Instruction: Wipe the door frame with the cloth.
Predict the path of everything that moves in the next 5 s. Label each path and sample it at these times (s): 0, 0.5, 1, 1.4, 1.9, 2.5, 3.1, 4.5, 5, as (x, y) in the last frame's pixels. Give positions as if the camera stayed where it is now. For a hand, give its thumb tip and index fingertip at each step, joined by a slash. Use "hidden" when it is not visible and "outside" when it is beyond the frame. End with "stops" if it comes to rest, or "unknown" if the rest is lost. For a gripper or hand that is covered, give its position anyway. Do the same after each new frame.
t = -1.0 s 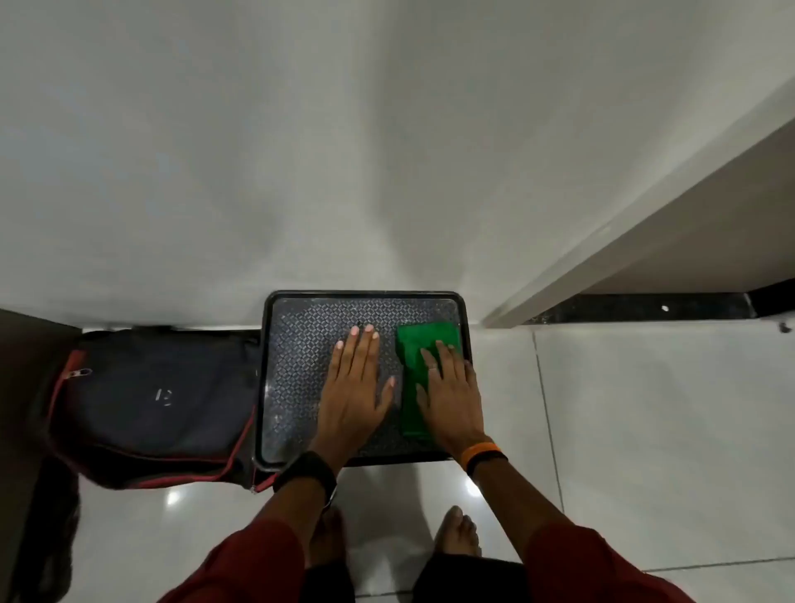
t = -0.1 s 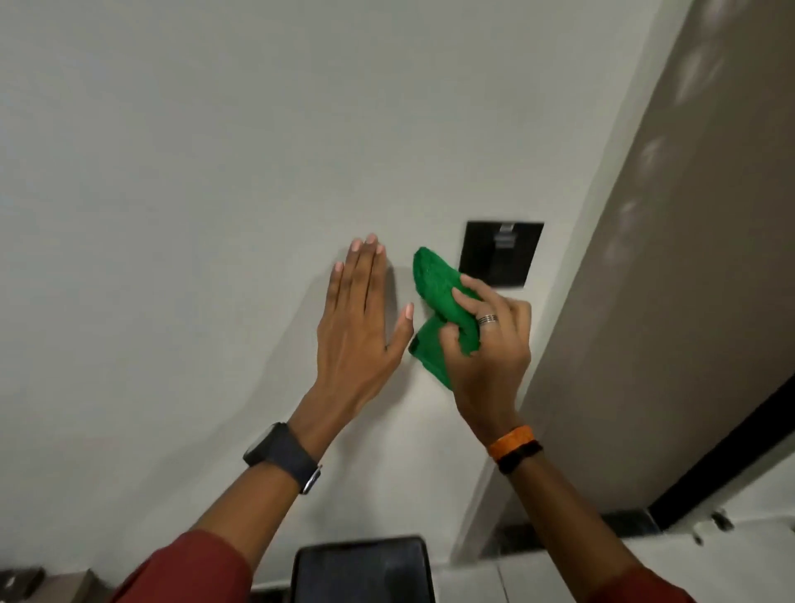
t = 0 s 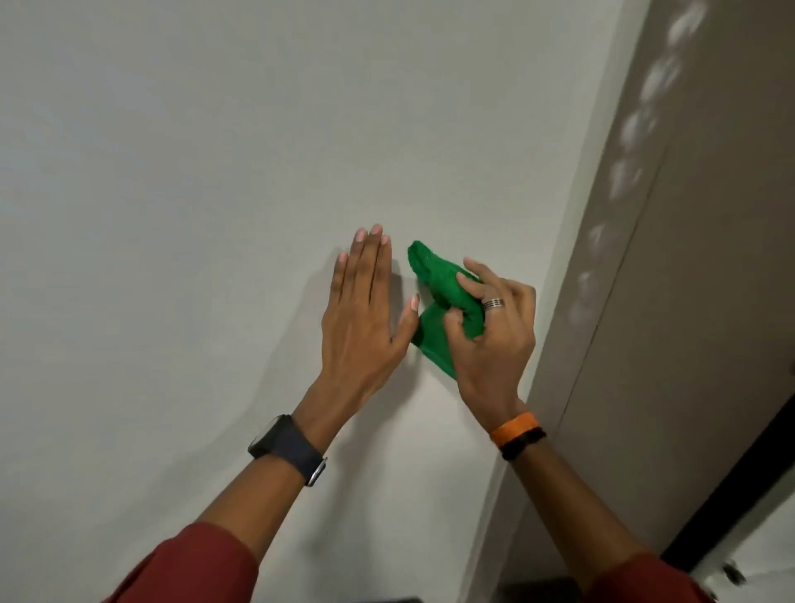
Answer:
green cloth: (450, 311) (659, 106) (684, 23) (614, 232) (679, 25) outside (680, 60) (695, 23) (584, 312)
left hand: (408, 289)/(375, 237) (544, 102)/(521, 20) (543, 114)/(532, 32) (552, 135)/(547, 56) (548, 138)/(547, 60) (547, 140)/(543, 63) (545, 154)/(550, 80) (529, 180)/(543, 119) (501, 237)/(515, 183)
right hand: (461, 305)/(464, 282) (626, 89)/(671, 28) outside (578, 208)/(633, 163) (642, 0)/outside outside (642, 33)/outside outside (567, 305)/(583, 270)

